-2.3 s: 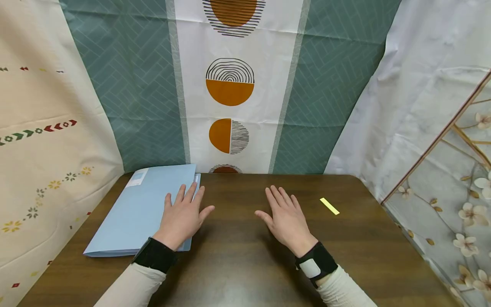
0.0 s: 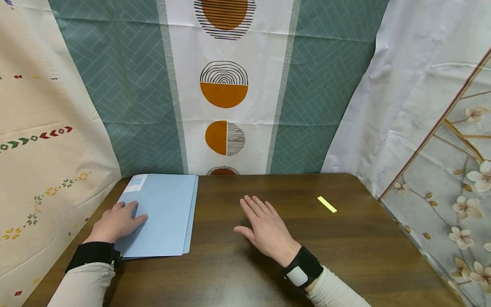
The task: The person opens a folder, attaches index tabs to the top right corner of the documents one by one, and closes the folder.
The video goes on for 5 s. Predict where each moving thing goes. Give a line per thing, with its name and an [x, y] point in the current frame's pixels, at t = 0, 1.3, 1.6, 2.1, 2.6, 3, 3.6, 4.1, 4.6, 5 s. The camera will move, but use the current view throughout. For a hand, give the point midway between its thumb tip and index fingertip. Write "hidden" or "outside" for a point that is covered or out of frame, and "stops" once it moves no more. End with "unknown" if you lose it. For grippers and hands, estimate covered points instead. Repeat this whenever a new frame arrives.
light blue folder: [155, 215] [204, 216] [215, 215] [232, 215] [240, 215] stops
left hand: [136, 212] [188, 216] [198, 217] [214, 217] [223, 217] [223, 218] [238, 239] [240, 248] stops
right hand: [236, 216] [247, 221] [248, 222] [257, 225] [263, 230] [264, 231] stops

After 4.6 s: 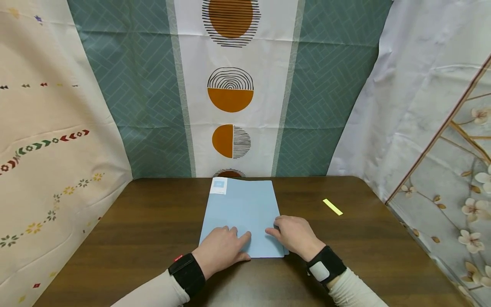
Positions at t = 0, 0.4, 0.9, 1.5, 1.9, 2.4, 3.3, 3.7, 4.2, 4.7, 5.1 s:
light blue folder: [243, 216] [243, 216] [243, 214] [243, 211] [242, 210] [240, 211] [219, 212] [212, 210] [207, 212] stops
left hand: [246, 248] [243, 248] [244, 246] [241, 239] [240, 228] [229, 219] [173, 205] [163, 205] [189, 222] [214, 223] [229, 229]
right hand: [270, 233] [271, 234] [271, 233] [276, 209] [271, 220] [269, 238] stops

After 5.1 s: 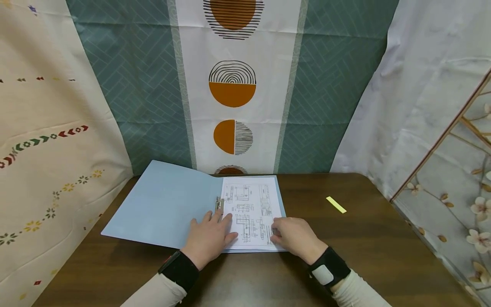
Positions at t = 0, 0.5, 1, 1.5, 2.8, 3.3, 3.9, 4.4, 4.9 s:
light blue folder: [206, 208] [206, 208] [206, 208] [204, 209] [200, 211] [197, 215] stops
left hand: [231, 227] [237, 230] [239, 232] [230, 226] [218, 223] stops
right hand: [271, 237] [270, 238] [269, 238] [270, 238] [272, 238] [287, 215] [316, 204] [325, 205] [330, 210]

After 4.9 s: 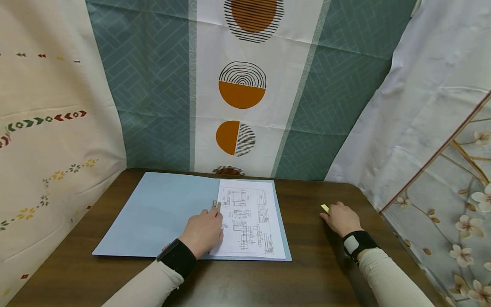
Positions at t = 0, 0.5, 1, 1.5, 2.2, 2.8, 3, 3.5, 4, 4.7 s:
yellow index tab pad: [326, 209] [327, 210] [325, 211] [324, 212] [304, 208] [273, 207] [268, 211] [260, 215] [256, 214] [256, 211]
left hand: [217, 225] [217, 225] [216, 228] [217, 228] [231, 215] [244, 215] [247, 215] [252, 218] [249, 219] [247, 216]
right hand: [326, 217] [328, 216] [328, 215] [326, 214] [304, 209] [272, 208] [264, 210] [256, 213] [253, 214] [253, 216]

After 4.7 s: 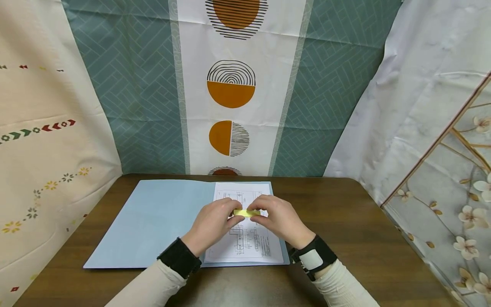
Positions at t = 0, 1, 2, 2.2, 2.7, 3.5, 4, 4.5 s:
yellow index tab pad: [246, 213] [246, 216] [249, 220] [249, 221] [248, 222] [245, 221] [243, 234] [250, 258]
single yellow index tab: hidden hidden [246, 216] [246, 216] [247, 215] [247, 211] [252, 206] [252, 206]
left hand: [241, 218] [241, 220] [242, 224] [242, 225] [241, 225] [238, 224] [235, 238] [241, 261]
right hand: [247, 217] [249, 215] [250, 214] [251, 214] [251, 213] [253, 209] [258, 206] [258, 206]

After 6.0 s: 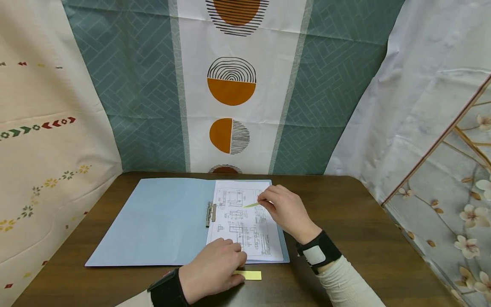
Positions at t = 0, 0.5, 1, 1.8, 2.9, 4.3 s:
single yellow index tab: [252, 205] [257, 204] [262, 197] [265, 186] stops
left hand: [238, 278] [238, 241] [222, 225] [221, 231] stops
right hand: [258, 204] [262, 205] [265, 197] [268, 184] [270, 184] [271, 188]

